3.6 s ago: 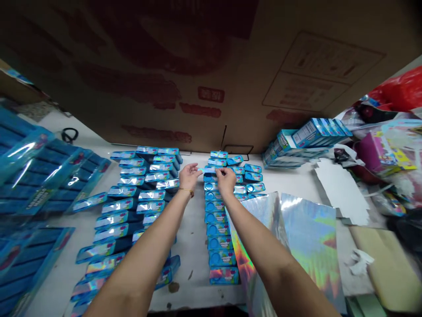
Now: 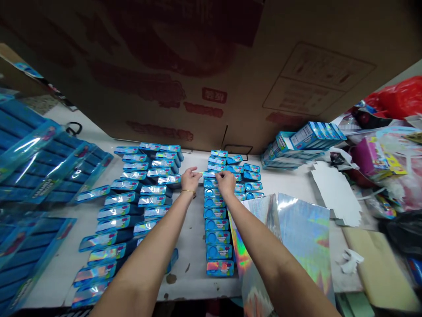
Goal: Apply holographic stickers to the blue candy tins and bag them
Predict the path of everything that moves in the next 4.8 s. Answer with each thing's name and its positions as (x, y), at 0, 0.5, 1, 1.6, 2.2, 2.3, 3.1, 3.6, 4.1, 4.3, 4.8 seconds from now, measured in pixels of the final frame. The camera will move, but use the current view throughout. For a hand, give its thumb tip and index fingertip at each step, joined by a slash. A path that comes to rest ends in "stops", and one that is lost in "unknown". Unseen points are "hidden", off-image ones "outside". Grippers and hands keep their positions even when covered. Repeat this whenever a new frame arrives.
holographic sticker sheet: (254, 247) (254, 247) (264, 256) (263, 259) (263, 250) (263, 250) (264, 249) (266, 248) stops
holographic sticker strip: (209, 174) (211, 176) (215, 183) (215, 183) (215, 183) (215, 183) (215, 183) (215, 183) hidden hidden hidden
holographic sticker strip: hidden hidden hidden hidden hidden hidden hidden (273, 214) (221, 194) (209, 186) (208, 183)
left hand: (202, 173)/(198, 168) (198, 177)/(202, 174) (247, 204)/(244, 205) (252, 206)/(250, 202) (254, 203)/(253, 205) (255, 203)/(254, 205) (256, 202)/(257, 204) (251, 198)/(250, 196) (216, 198)/(210, 191) (202, 187)/(196, 179) (202, 184)/(196, 177)
right hand: (217, 173)/(216, 176) (223, 180)/(216, 174) (256, 202)/(252, 199) (260, 204)/(259, 204) (262, 210)/(254, 203) (262, 208)/(255, 199) (263, 209)/(255, 201) (281, 211)/(279, 215) (231, 197)/(232, 200) (218, 185)/(218, 189) (216, 181)/(216, 184)

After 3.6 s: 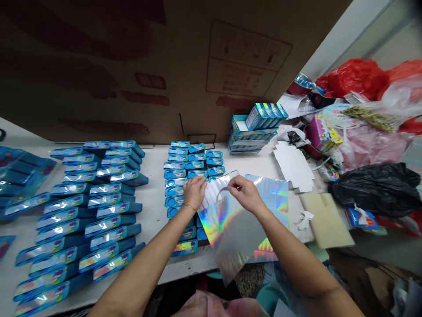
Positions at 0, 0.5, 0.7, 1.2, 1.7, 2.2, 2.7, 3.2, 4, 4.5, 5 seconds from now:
holographic sticker strip: (223, 191) (176, 182) (165, 177) (169, 175) (172, 175) hidden hidden hidden hidden hidden hidden
left hand: (208, 182)/(209, 181) (168, 186)/(166, 181) (158, 179)/(153, 173) (161, 176)/(156, 171) (163, 178)/(162, 173) (176, 180)/(179, 175) (221, 186)/(221, 189) (222, 189)/(223, 190) (222, 193)/(222, 189) (222, 188)/(223, 190) (216, 186)/(217, 187)
right hand: (229, 188)/(228, 191) (185, 183)/(188, 186) (175, 175)/(175, 178) (176, 172)/(177, 175) (180, 172)/(179, 170) (216, 169)/(206, 164) (227, 185)/(221, 182) (230, 186)/(223, 181) (226, 186)/(224, 187) (229, 191)/(222, 188) (238, 192)/(236, 195)

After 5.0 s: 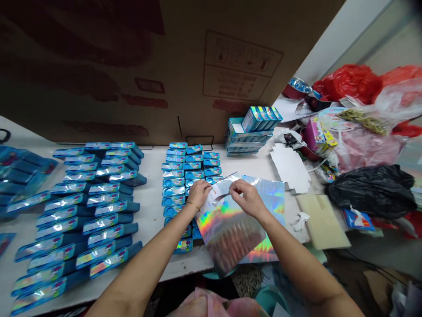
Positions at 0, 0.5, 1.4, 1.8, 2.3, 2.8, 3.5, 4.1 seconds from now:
holographic sticker strip: (223, 196) (187, 186) (154, 180) (163, 182) (169, 183) hidden hidden hidden
left hand: (212, 187)/(213, 187) (176, 191)/(177, 188) (140, 179)/(153, 183) (154, 182)/(154, 180) (161, 183)/(160, 179) (172, 182)/(177, 179) (224, 188)/(224, 192) (208, 182)/(211, 181)
right hand: (231, 191)/(230, 195) (194, 183)/(196, 187) (158, 180)/(166, 183) (169, 179)/(172, 183) (177, 182)/(176, 180) (213, 172)/(206, 168) (228, 191)/(221, 187) (228, 192)/(228, 193)

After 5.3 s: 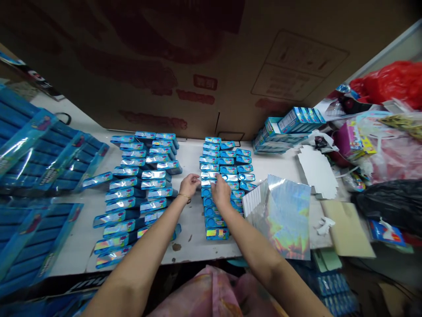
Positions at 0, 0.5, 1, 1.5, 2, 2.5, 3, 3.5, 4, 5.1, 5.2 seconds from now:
holographic sticker sheet: (262, 216) (261, 227) (268, 226) (271, 225) (271, 219) (271, 219) (271, 219) (271, 219) (270, 225) stops
holographic sticker strip: hidden hidden hidden hidden (274, 198) (214, 199) (207, 192) (208, 192) hidden hidden hidden
left hand: (200, 182)/(199, 178) (240, 179)/(238, 178) (262, 187)/(262, 190) (261, 190)/(261, 193) (256, 186)/(257, 186) (209, 198)/(207, 195) (200, 192)/(199, 190) (198, 197)/(203, 193) (266, 188)/(260, 185) (272, 192)/(272, 195) (271, 192)/(271, 194)
right hand: (214, 183)/(213, 180) (255, 191)/(248, 183) (273, 188)/(267, 183) (276, 196)/(271, 194) (283, 197)/(282, 200) (223, 197)/(224, 200) (215, 190)/(214, 193) (217, 201)/(211, 192) (284, 205)/(275, 199) (279, 197)/(272, 193) (280, 199)/(273, 196)

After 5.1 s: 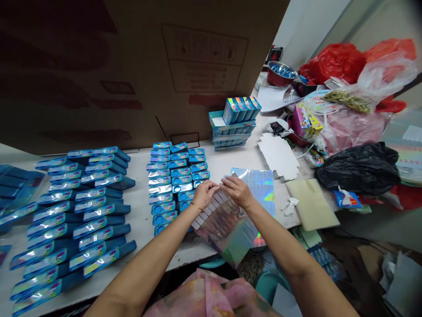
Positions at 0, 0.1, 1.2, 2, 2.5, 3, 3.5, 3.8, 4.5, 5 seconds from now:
holographic sticker sheet: (226, 220) (225, 220) (219, 214) (219, 214) (216, 227) (228, 225) (226, 223) (229, 223) (232, 224) (232, 219)
left hand: (218, 186)/(219, 189) (218, 187)/(219, 189) (146, 214)/(147, 208) (146, 212)/(148, 206) (169, 201)/(174, 195) (217, 183)/(217, 187) (225, 191)/(223, 196) (229, 199)/(229, 197) (232, 194)/(232, 197) (214, 190)/(220, 188)
right hand: (225, 190)/(219, 187) (226, 192)/(220, 190) (160, 211)/(162, 213) (167, 210)/(166, 204) (194, 210)/(188, 204) (234, 197)/(226, 191) (227, 195)/(222, 191) (232, 195)/(229, 195) (242, 202)/(236, 199) (236, 203)/(235, 205)

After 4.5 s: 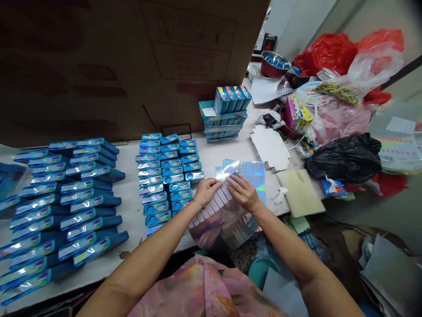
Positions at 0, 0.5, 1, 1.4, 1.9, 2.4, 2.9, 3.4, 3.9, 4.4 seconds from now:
holographic sticker strip: hidden (214, 192) (151, 212) (147, 212) (151, 211) hidden hidden hidden hidden hidden
left hand: (222, 183)/(222, 186) (203, 179)/(210, 178) (143, 216)/(142, 207) (138, 213)/(137, 206) (142, 212)/(142, 206) (159, 199)/(165, 195) (219, 180)/(219, 178) (230, 189)/(229, 187) (232, 189)/(232, 188) (226, 176)/(228, 175)
right hand: (231, 190)/(225, 188) (224, 190)/(223, 192) (162, 207)/(163, 209) (157, 207)/(158, 209) (160, 209)/(161, 206) (181, 213)/(175, 207) (235, 214)/(227, 209) (232, 188)/(226, 183) (236, 191)/(231, 184) (252, 197)/(248, 198)

